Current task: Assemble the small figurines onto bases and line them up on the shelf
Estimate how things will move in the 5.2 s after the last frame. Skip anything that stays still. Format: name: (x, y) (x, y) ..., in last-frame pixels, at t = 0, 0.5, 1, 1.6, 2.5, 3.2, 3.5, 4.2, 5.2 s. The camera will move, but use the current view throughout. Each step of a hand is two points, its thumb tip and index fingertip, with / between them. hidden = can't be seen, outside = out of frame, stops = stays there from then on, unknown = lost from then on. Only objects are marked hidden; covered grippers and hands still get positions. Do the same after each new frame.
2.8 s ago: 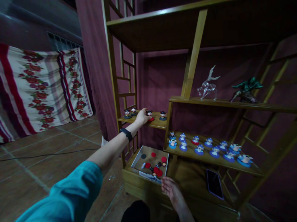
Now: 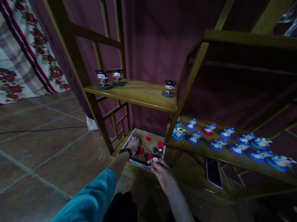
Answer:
black-haired doll figurine: (155, 159) (155, 160) (158, 158) (158, 167) (152, 170) (149, 171) (148, 170) (148, 173) (151, 173)
dark gray round base: hidden hidden (144, 146) (149, 180) (145, 185) (143, 185) (144, 187) (147, 189) hidden
right hand: (156, 163)/(155, 160) (154, 165)/(155, 159) (156, 161)/(158, 155) (154, 171)/(157, 162) (150, 174)/(151, 166) (149, 176)/(149, 168) (150, 176)/(151, 162) (152, 177)/(153, 173) (153, 178)/(154, 176)

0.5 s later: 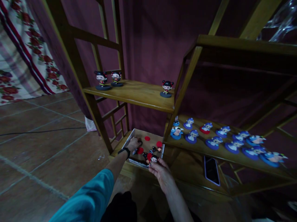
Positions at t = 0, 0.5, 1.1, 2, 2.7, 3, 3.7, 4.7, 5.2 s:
black-haired doll figurine: (154, 159) (157, 157) (157, 166) (151, 169) (149, 170) (147, 169) (147, 172) stops
dark gray round base: hidden (144, 145) (148, 178) (145, 183) (143, 183) (144, 185) (147, 186) hidden hidden
right hand: (153, 164)/(154, 159) (155, 160)/(157, 154) (153, 170)/(156, 161) (150, 173)/(151, 165) (148, 175)/(148, 167) (149, 175)/(150, 161) (151, 176)/(152, 172) (152, 177)/(153, 175) (153, 178)/(153, 175)

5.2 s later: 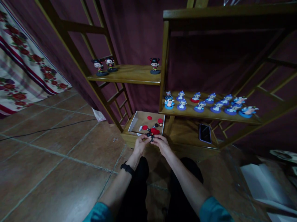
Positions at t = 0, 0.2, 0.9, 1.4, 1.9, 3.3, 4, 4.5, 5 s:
black-haired doll figurine: (151, 136) (151, 136) (151, 136) (152, 134) (156, 140) (153, 143) stops
dark gray round base: hidden hidden hidden (152, 139) (156, 146) (155, 148) hidden hidden hidden
left hand: (151, 139)/(150, 138) (152, 139)/(150, 139) (152, 138)/(152, 135) (155, 141)/(154, 136) (154, 150)/(151, 139) (155, 151)/(155, 145) stops
right hand: (154, 139)/(154, 137) (153, 139)/(155, 138) (154, 138)/(155, 137) (156, 138)/(156, 136) (159, 143)/(160, 141) (156, 145)/(157, 143) (154, 146)/(155, 142) stops

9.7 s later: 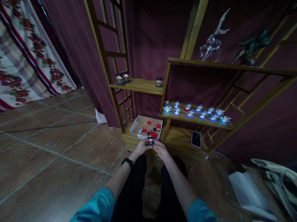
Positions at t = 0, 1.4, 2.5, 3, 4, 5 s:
black-haired doll figurine: (150, 141) (149, 138) (151, 139) (150, 138) (145, 132) (153, 138)
dark gray round base: (150, 146) (150, 143) (151, 143) (150, 143) (149, 137) (152, 143)
left hand: (153, 148)/(152, 143) (153, 145)/(150, 140) (153, 145)/(151, 138) (153, 144)/(149, 138) (147, 138)/(143, 131) (155, 144)/(153, 135)

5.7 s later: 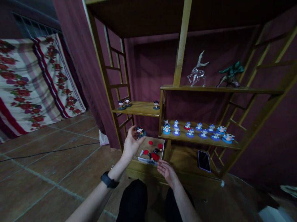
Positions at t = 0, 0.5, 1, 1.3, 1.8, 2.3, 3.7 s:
black-haired doll figurine: (139, 131) (150, 106) (154, 107) stops
dark gray round base: (142, 135) (151, 111) (154, 112) stops
left hand: (144, 137)/(137, 126) (153, 112)/(147, 103) (155, 113)/(150, 103) (151, 108)/(147, 101) (155, 110)/(157, 102) (156, 108)/(158, 102) (157, 113)/(151, 101)

